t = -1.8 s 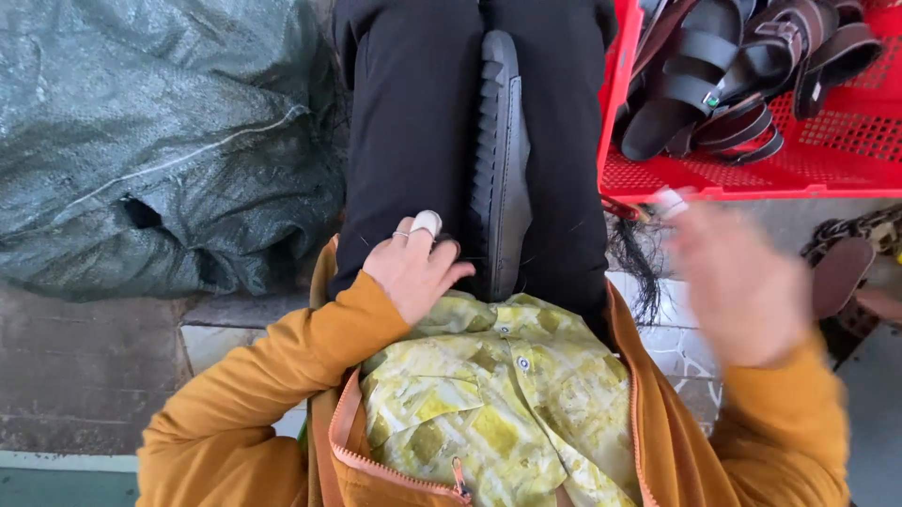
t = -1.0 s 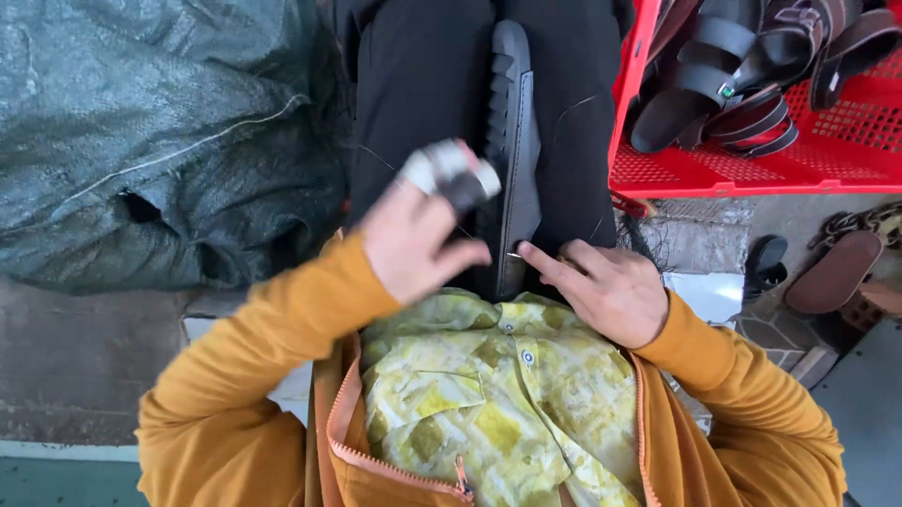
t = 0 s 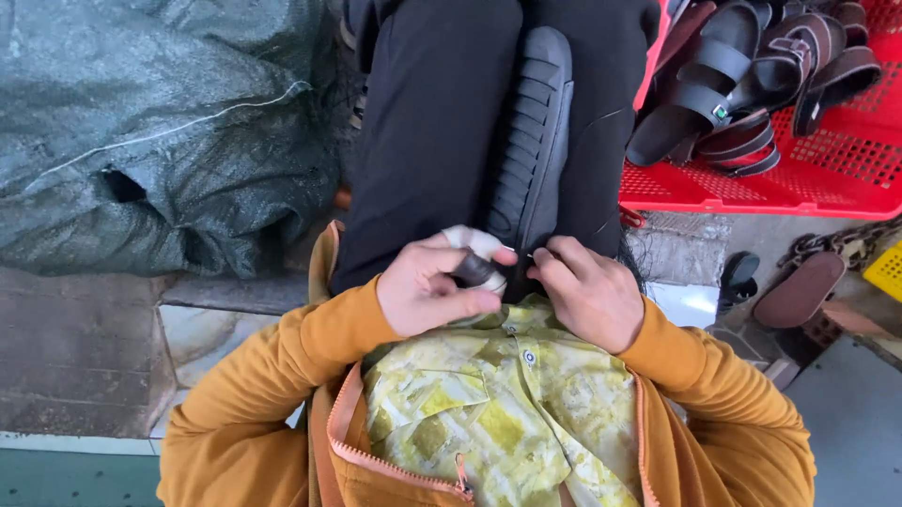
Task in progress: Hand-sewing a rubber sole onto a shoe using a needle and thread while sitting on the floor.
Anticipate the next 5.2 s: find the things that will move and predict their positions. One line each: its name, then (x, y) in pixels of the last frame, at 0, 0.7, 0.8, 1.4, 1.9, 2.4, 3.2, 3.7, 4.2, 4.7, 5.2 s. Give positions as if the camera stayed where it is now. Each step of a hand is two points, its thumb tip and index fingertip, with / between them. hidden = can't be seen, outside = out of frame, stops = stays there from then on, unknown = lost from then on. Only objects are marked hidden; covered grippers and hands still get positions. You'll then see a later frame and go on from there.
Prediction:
wooden-handled sewing awl: (550, 262) (559, 292) (555, 264) (652, 261) (546, 267) (702, 228) (569, 259) (549, 255) (549, 260) (663, 262) (687, 257)
black sewing thread: (486, 256) (400, 227) (404, 226) (403, 230) (395, 233) (575, 200) (408, 146) (395, 159) (385, 220) (565, 246) (569, 250)
left hand: (498, 300)/(490, 283) (521, 270)/(526, 265) (525, 289)/(513, 281) (511, 300)/(486, 299) (512, 290)/(498, 287) (483, 264)/(454, 245) (481, 221)/(481, 186) (517, 282)/(504, 211) (495, 265)/(499, 233) (535, 269)/(528, 238) (524, 290)/(521, 286)
right hand: (530, 266)/(534, 254) (579, 288)/(557, 277) (565, 270)/(553, 257) (667, 260)/(647, 254) (554, 271)/(542, 260) (689, 228)/(691, 192) (565, 266)/(535, 239) (541, 262)/(523, 237) (536, 270)/(539, 248) (624, 263)/(588, 239) (693, 275)/(681, 255)

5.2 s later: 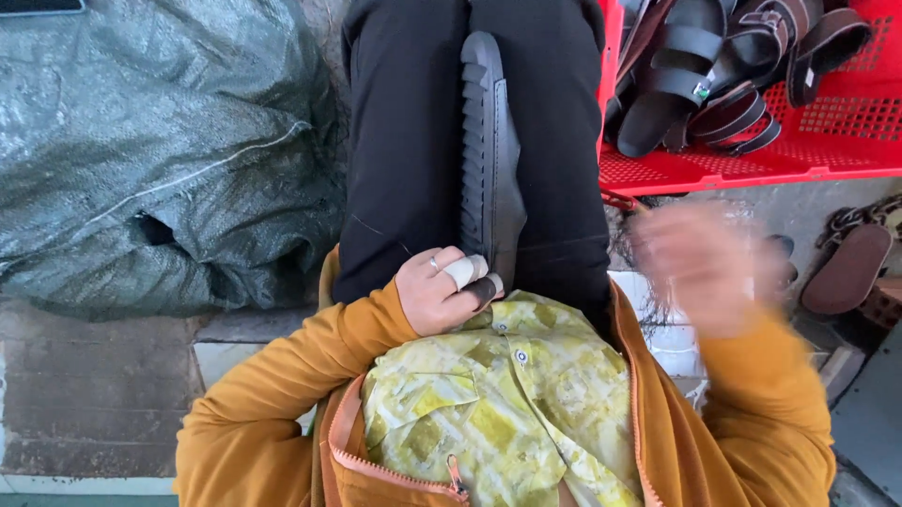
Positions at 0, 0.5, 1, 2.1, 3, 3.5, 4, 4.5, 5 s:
black rubber shoe sole: (489, 163) (492, 170) (492, 162) (501, 169) (483, 164) (496, 177) (505, 181) (492, 170) (506, 171)
wooden-handled sewing awl: (662, 239) (569, 291) (553, 246) (529, 248) (549, 257) (750, 184) (563, 281) (546, 240) (532, 250)
black sewing thread: (543, 245) (466, 235) (451, 215) (378, 245) (395, 238) (562, 233) (472, 192) (371, 165) (460, 254)
left hand: (502, 288)/(498, 285) (469, 252)/(488, 259) (415, 172)/(423, 120) (487, 270)/(468, 207) (525, 276)/(504, 281) (475, 273)/(454, 245) (432, 64)/(456, 101) (498, 269)/(472, 193) (488, 294)/(470, 279)
right hand: (671, 256)/(657, 238) (553, 290)/(534, 269) (552, 255)/(519, 230) (518, 255)/(503, 239) (548, 258)/(538, 254) (751, 201)/(749, 178) (539, 270)/(530, 248) (544, 246)/(509, 222) (518, 263)/(520, 240)

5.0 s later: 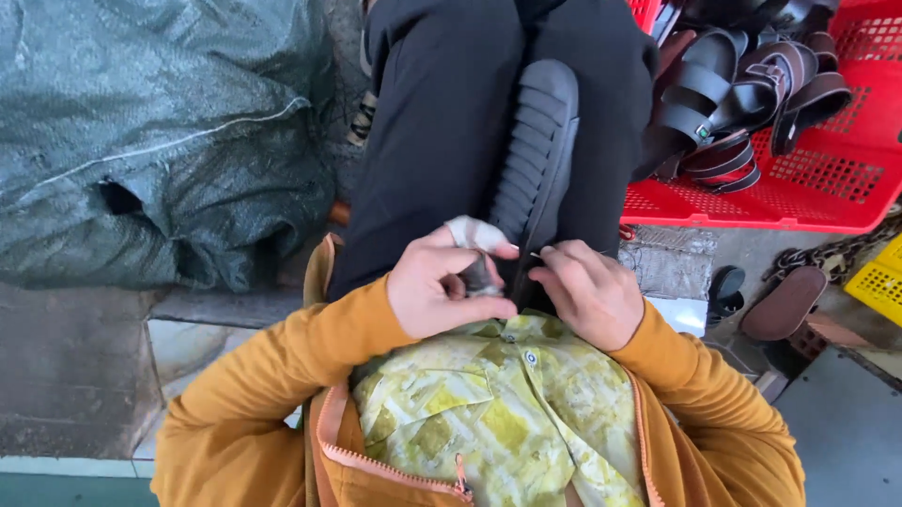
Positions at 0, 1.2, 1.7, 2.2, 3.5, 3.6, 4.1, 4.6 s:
wooden-handled sewing awl: (550, 261) (570, 262) (771, 263) (587, 290) (576, 249) (605, 255) (566, 274) (592, 282)
black sewing thread: (486, 259) (420, 231) (551, 251) (514, 194) (495, 233) (404, 226) (417, 227) (508, 229)
left hand: (514, 303)/(493, 286) (559, 282)/(532, 288) (496, 266)/(475, 228) (497, 43)/(516, 88) (508, 257)/(500, 220) (517, 249)/(506, 232) (539, 284)/(517, 289) (519, 247)/(529, 262)
right hand: (533, 272)/(539, 250) (572, 260)/(564, 251) (790, 274)/(802, 236) (561, 275)/(554, 255) (563, 254)/(541, 229) (605, 262)/(568, 235) (594, 279)/(587, 266) (569, 279)/(567, 234)

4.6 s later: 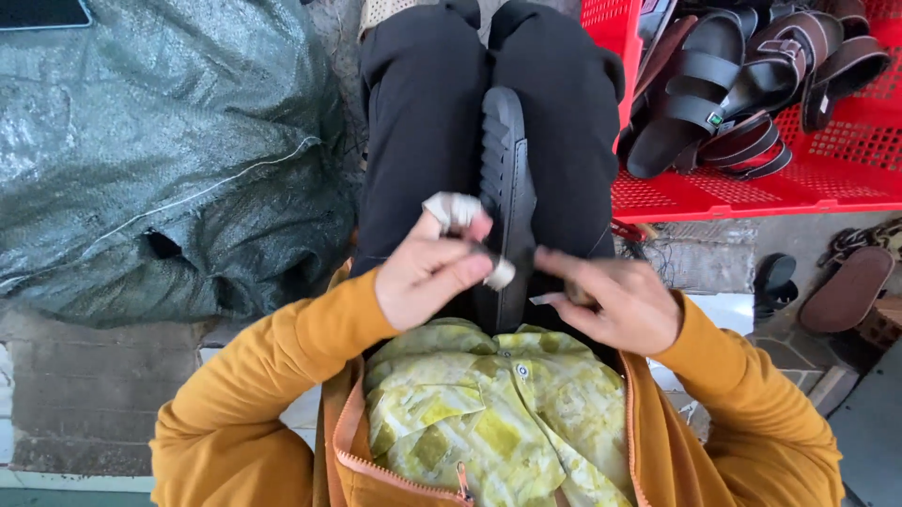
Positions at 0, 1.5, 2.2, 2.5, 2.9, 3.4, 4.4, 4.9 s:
wooden-handled sewing awl: (575, 293) (530, 267) (537, 257) (655, 258) (567, 254) (532, 256) (551, 273) (551, 273)
black sewing thread: (476, 248) (372, 238) (484, 231) (542, 246) (469, 242) (466, 247) (564, 229) (564, 229)
left hand: (487, 265)/(502, 278) (484, 281)/(472, 244) (487, 267)/(474, 200) (472, 244)/(472, 222) (500, 274)/(494, 221) (490, 283)/(476, 268) (524, 354)/(529, 306) (520, 400)/(551, 356)
right hand: (553, 290)/(545, 246) (529, 267)/(527, 249) (533, 257)/(521, 234) (638, 259)/(603, 218) (562, 255)/(520, 230) (524, 261)/(526, 240) (527, 325)/(513, 305) (539, 353)/(518, 341)

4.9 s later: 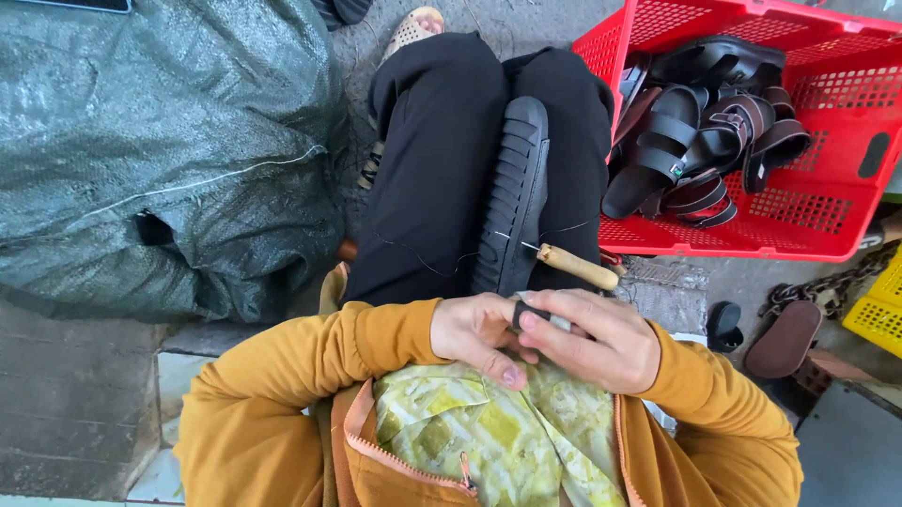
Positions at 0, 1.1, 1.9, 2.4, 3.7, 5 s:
wooden-handled sewing awl: (567, 262) (536, 260) (642, 273) (580, 290) (546, 258) (603, 284)
black sewing thread: (430, 265) (481, 244) (554, 249) (499, 220) (405, 226) (411, 221)
left hand: (514, 393)/(544, 353) (491, 256)/(487, 229) (512, 283)/(505, 279) (495, 246)/(506, 260) (499, 291)/(492, 276) (517, 260)/(533, 242)
right hand: (546, 335)/(525, 325) (531, 268)/(529, 245) (643, 270)/(630, 261) (560, 295)/(547, 270) (534, 270)/(539, 241) (606, 282)/(562, 262)

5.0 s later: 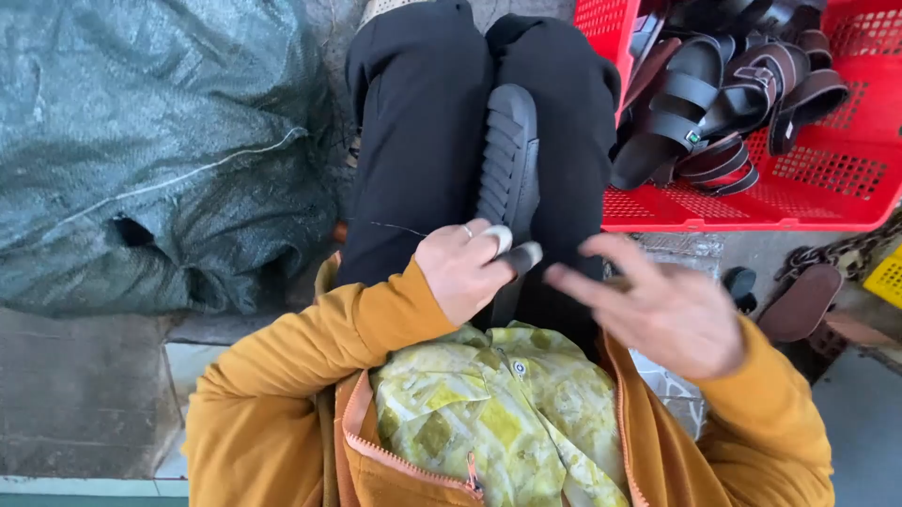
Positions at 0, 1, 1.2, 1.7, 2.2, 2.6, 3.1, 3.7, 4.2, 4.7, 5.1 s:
black rubber shoe sole: (509, 200) (526, 211) (523, 213) (521, 208) (526, 207) (511, 200) (519, 200) (520, 201) (521, 219) stops
wooden-handled sewing awl: (615, 284) (573, 275) (578, 256) (582, 246) (550, 251) (637, 251) (768, 228) (798, 224) (592, 292) (589, 237) (585, 241)
black sewing thread: (400, 228) (512, 189) (489, 165) (415, 145) (490, 244) (553, 239) (579, 238) (571, 240) (505, 215) (420, 140) (412, 156)
left hand: (520, 261)/(537, 242) (494, 85)/(512, 137) (451, 73)/(451, 77) (529, 263)/(507, 195) (508, 297)/(494, 281) (521, 248)/(524, 218) (512, 266)/(514, 265) (511, 262)/(501, 242) (519, 131)/(539, 163) (522, 228)/(522, 160) (536, 253)/(507, 199)
right hand: (619, 279)/(570, 260) (558, 271)/(542, 263) (560, 264)/(551, 232) (577, 247)/(536, 223) (539, 258)/(542, 232) (611, 269)/(570, 237) (740, 227)/(743, 200) (782, 204)/(780, 198) (564, 275)/(549, 266) (583, 238)/(543, 214) (581, 246)/(538, 219)

